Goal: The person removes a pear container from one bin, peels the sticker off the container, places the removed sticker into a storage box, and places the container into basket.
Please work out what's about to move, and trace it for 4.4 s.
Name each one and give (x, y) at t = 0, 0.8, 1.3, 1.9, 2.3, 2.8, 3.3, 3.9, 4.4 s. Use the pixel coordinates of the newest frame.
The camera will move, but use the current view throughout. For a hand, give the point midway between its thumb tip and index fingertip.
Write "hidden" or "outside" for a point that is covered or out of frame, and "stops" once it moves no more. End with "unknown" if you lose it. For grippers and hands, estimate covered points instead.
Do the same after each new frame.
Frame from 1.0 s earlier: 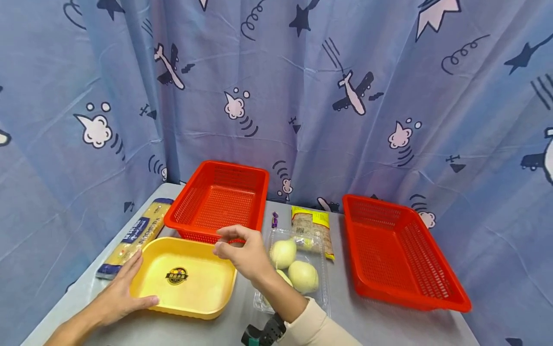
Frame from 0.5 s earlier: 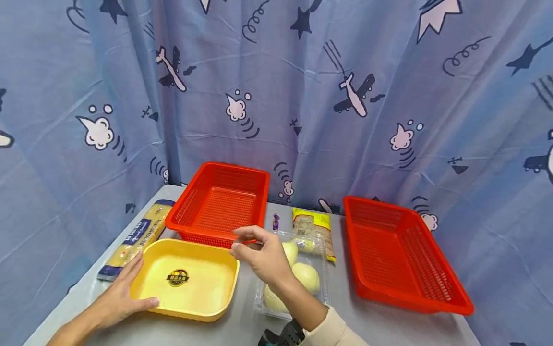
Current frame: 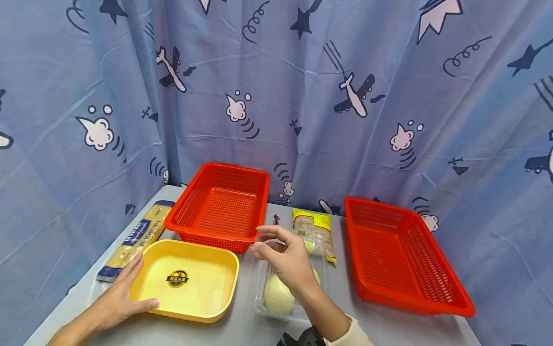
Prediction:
right hand: (264, 238) (301, 244) (325, 247) (339, 252) (332, 259) (327, 266) stops

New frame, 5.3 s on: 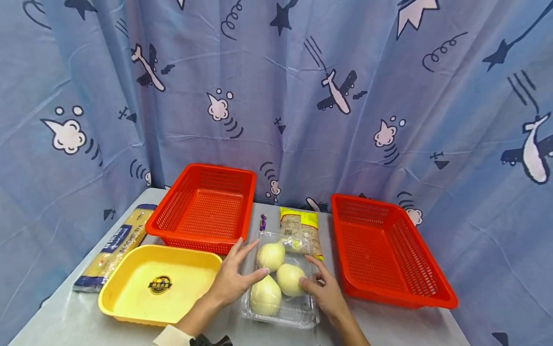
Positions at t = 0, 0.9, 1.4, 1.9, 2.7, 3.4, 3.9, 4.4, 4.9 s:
clear plastic container of pears: (282, 276) (282, 276) (281, 276) (281, 276) (281, 268) (268, 245) (251, 219) (235, 196) (225, 182)
left hand: (272, 254) (278, 260) (278, 263) (278, 265) (274, 257) (262, 232) (246, 208) (230, 185) (224, 172)
right hand: (312, 267) (312, 267) (311, 267) (310, 267) (311, 260) (300, 236) (284, 211) (267, 187) (257, 174)

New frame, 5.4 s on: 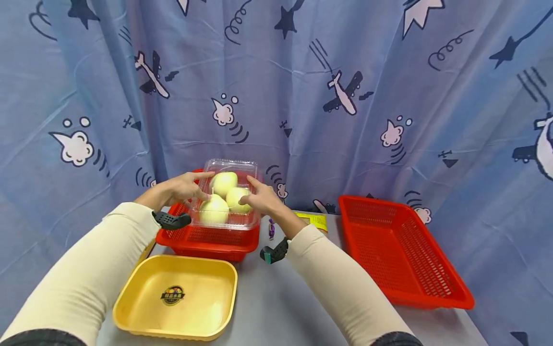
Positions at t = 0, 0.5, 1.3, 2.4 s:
clear plastic container of pears: (226, 194) (220, 204) (219, 212) (219, 217)
left hand: (222, 186) (216, 196) (213, 208) (213, 215)
right hand: (253, 188) (245, 198) (241, 211) (239, 221)

